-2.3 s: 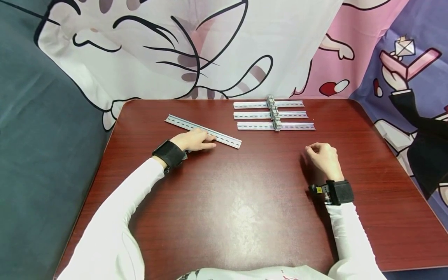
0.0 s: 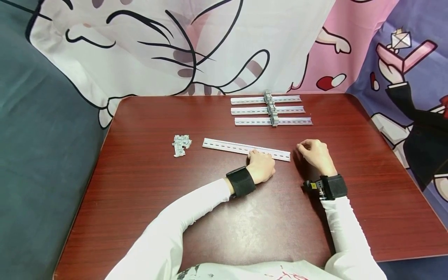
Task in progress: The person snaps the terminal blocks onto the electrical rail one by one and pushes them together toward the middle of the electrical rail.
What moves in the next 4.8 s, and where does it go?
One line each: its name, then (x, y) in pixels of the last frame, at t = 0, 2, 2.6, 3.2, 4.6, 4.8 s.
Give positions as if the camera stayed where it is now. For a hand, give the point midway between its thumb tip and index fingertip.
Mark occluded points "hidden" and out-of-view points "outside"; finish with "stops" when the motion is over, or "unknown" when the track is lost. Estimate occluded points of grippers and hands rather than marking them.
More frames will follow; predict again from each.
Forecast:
small gray terminal block: (179, 151) (179, 151) hidden hidden (212, 158) (211, 160)
left hand: (265, 166) (268, 146) (177, 140) (172, 144) (198, 160) (199, 168)
right hand: (293, 146) (293, 146) (271, 141) (245, 140) (209, 158) (208, 162)

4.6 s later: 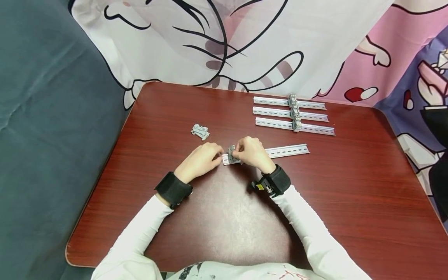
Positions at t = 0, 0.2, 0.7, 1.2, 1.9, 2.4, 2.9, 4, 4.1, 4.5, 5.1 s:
small gray terminal block: (202, 131) (202, 131) (202, 131) (202, 131) (204, 132) (205, 133) (225, 132) (242, 154) (243, 156) (241, 157) (237, 156)
left hand: (218, 155) (218, 163) (213, 170) (214, 167) (197, 132) (198, 131) (219, 131) (217, 161) (216, 167) (220, 174) (221, 173)
right hand: (230, 154) (228, 158) (226, 159) (225, 159) (234, 148) (236, 146) (235, 137) (239, 153) (239, 155) (237, 158) (235, 159)

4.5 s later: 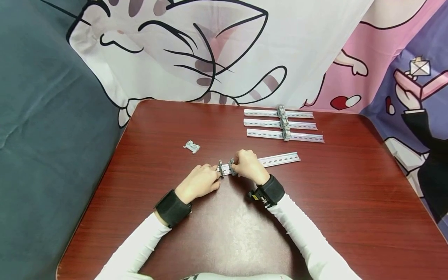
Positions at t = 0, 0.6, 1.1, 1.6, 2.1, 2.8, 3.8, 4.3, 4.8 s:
small gray terminal block: (192, 146) (192, 146) (192, 146) (193, 146) (197, 144) (233, 146) (280, 155) stops
left hand: (212, 184) (213, 183) (211, 181) (185, 147) (193, 147) (227, 148) (214, 178) stops
right hand: (228, 167) (227, 168) (223, 168) (224, 169) (233, 155) (230, 144) (275, 154) stops

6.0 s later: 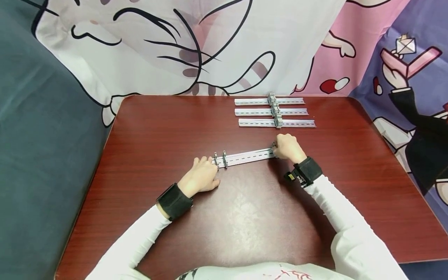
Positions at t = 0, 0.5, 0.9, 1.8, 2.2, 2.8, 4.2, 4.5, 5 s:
small gray terminal block: (225, 159) (225, 159) (225, 159) (225, 159) (225, 159) (225, 156) (251, 149) (258, 146) (258, 147)
small gray terminal block: (274, 148) (276, 149) (273, 149) (264, 150) (261, 149) stops
right hand: (273, 150) (272, 149) (270, 150) (260, 152) (258, 151) (222, 159) (251, 153) (259, 152) (247, 151)

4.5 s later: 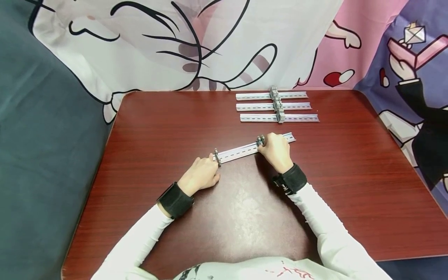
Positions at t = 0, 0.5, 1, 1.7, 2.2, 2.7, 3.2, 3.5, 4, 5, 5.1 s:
small gray terminal block: (217, 157) (217, 157) (216, 154) (224, 152) (235, 148) (245, 145) (253, 143) stops
right hand: (260, 148) (248, 147) (212, 158) (222, 157) (233, 153) (244, 148) (253, 147) (255, 146) stops

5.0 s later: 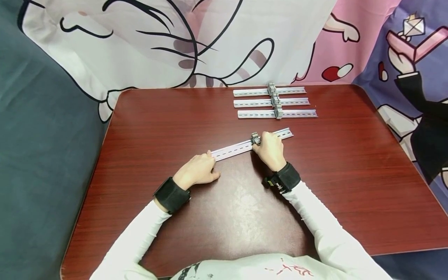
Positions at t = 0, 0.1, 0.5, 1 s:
slotted metal DIN rail: (251, 145) (251, 145) (262, 142) hidden
small gray terminal block: (253, 139) (253, 139) (264, 136) hidden
small gray terminal block: (255, 138) (255, 138) (266, 136) hidden
small gray terminal block: (258, 138) (258, 138) (268, 136) hidden
left hand: (208, 173) (208, 172) (206, 155) unknown
right hand: (254, 146) (254, 146) (265, 143) unknown

